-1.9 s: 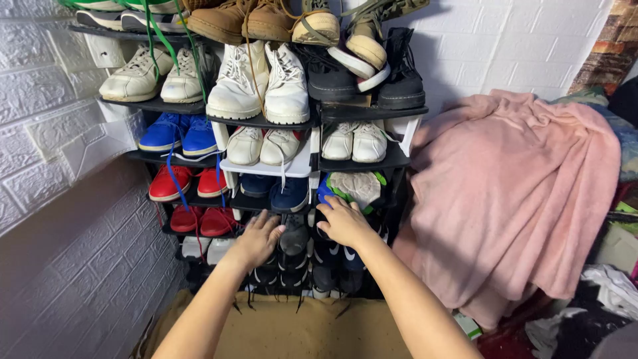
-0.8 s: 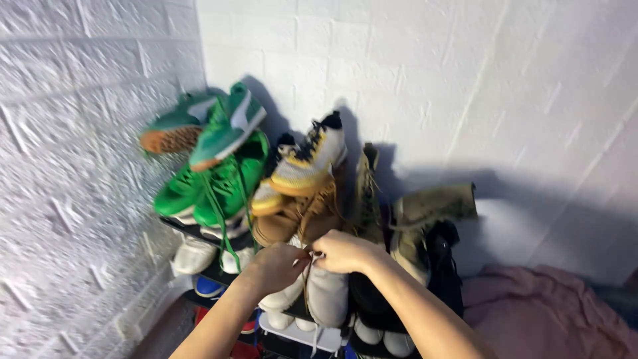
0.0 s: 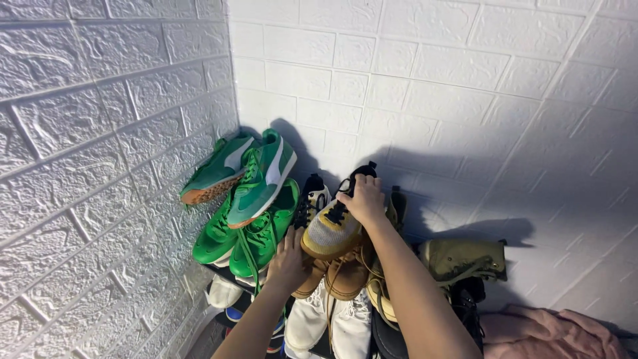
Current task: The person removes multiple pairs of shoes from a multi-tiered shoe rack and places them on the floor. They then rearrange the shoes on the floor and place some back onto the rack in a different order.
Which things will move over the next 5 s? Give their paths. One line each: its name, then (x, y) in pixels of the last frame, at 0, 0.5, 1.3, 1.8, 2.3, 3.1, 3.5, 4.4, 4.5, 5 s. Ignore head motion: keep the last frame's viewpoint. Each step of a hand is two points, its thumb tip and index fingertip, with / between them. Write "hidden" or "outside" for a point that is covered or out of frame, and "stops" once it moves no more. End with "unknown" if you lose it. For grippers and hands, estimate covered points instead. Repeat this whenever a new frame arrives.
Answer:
white and yellow sneaker: (337, 221) (371, 239) outside outside outside outside outside hidden hidden hidden
white and yellow sneaker: (311, 207) (310, 217) (304, 320) outside outside outside outside hidden hidden hidden
left hand: (310, 271)/(298, 227) (308, 205)/(305, 186) (301, 267)/(296, 263) outside outside outside outside outside outside (265, 328)/(273, 304)
right hand: (337, 195)/(357, 176) (363, 207)/(372, 195) outside outside outside outside outside unknown

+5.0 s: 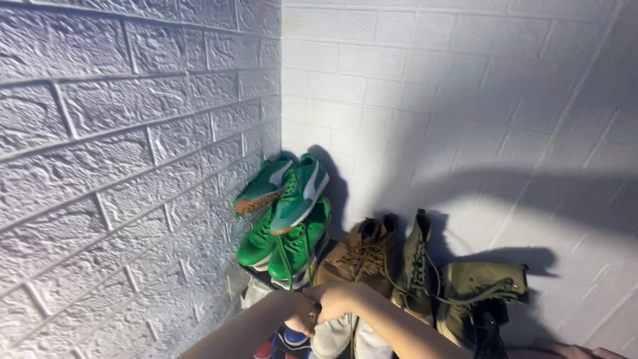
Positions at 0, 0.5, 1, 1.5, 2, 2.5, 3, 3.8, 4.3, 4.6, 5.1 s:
teal Puma sneaker: (299, 195) (299, 195) (285, 213) (290, 218) (322, 280) (334, 315) (357, 319) outside outside outside outside
teal Puma sneaker: (263, 185) (263, 185) (258, 187) (262, 192) (258, 178) (270, 197) (321, 279) outside outside outside outside
left hand: (309, 342)/(313, 325) (251, 249)/(263, 239) (239, 226)/(245, 193) (240, 217)/(250, 197) (252, 204)/(243, 187) (263, 232)/(263, 209) outside/(315, 350) outside/(297, 355) outside outside outside
right hand: (315, 331)/(300, 302) (278, 237)/(270, 230) (280, 197)/(280, 177) (284, 200)/(302, 182) (317, 256)/(327, 245) (328, 275)/(335, 258) (351, 222)/(356, 232) (318, 333)/(334, 338) outside outside outside

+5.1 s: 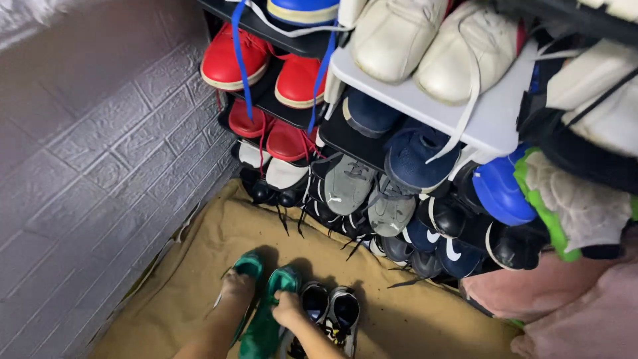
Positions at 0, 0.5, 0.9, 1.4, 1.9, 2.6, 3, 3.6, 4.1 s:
teal Puma sneaker: (269, 317) outside stops
teal Puma sneaker: (242, 289) (213, 318) stops
left hand: (244, 291)/(243, 282) (239, 292)/(247, 270) (167, 245)/(197, 186) unknown
right hand: (272, 307)/(277, 295) (277, 302)/(263, 266) (286, 280)/(243, 196) unknown

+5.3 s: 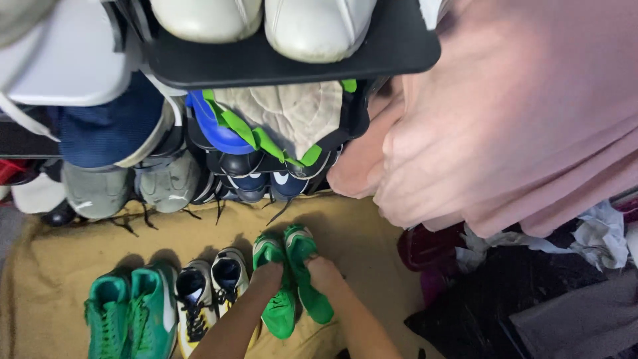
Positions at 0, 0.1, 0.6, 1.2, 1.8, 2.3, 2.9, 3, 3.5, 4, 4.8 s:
bright green sneaker: (308, 274) (303, 274) (305, 289) stops
left hand: (277, 285)/(277, 276) (277, 279)/(277, 269) (272, 270)/(283, 243) unknown
right hand: (315, 276)/(307, 269) (312, 275)/(303, 263) (320, 267)/(300, 228) unknown

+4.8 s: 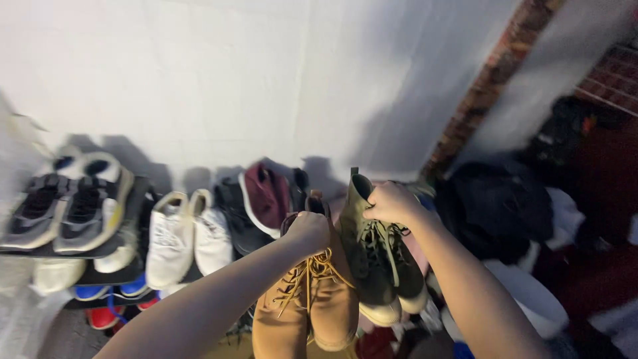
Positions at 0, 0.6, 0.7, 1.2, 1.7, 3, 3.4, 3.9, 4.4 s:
pair of tan boots: (306, 294) outside outside outside (330, 353) (342, 326) stops
pair of olive green boots: (381, 254) (384, 347) (374, 352) (361, 354) (356, 338) (367, 316) stops
left hand: (321, 238)/(317, 238) (348, 336)/(342, 330) (341, 344)/(334, 337) (333, 358)/(327, 352) (338, 347)/(334, 343) outside/(230, 349) outside/(167, 357) outside/(155, 343) (166, 328)/(168, 309)
right hand: (367, 218)/(376, 212) (381, 326)/(386, 324) (374, 335)/(380, 334) (356, 346)/(359, 343) (351, 334)/(349, 331) (294, 352)/(290, 343) outside (199, 351)/(191, 345) (187, 319)/(176, 312)

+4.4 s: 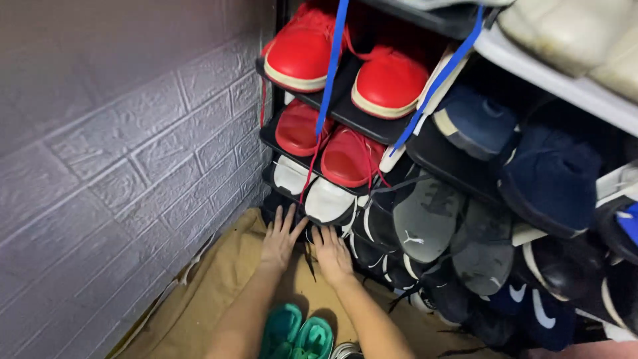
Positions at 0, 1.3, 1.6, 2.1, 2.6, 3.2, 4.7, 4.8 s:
black sneaker with white logo: (279, 209) (188, 321) (185, 322) (189, 339) stops
black sneaker with white logo: (319, 231) (235, 329) (231, 346) (218, 347) (218, 347) (218, 347) hidden hidden
dark Nike sneaker with white sole: (368, 283) (368, 283) (368, 283) (368, 283) (368, 283) (372, 284) outside outside
dark Nike sneaker with white sole: (414, 309) (414, 309) (414, 309) (414, 309) (414, 309) (413, 300) outside outside
left hand: (288, 241)/(306, 214) outside/(191, 348) outside/(176, 358) (289, 340)/(301, 313) (368, 292)/(380, 269) (377, 298)/(385, 281) outside outside
right hand: (324, 249)/(316, 226) outside outside outside/(353, 331) (412, 334)/(414, 301) (408, 310)/(406, 297) outside outside

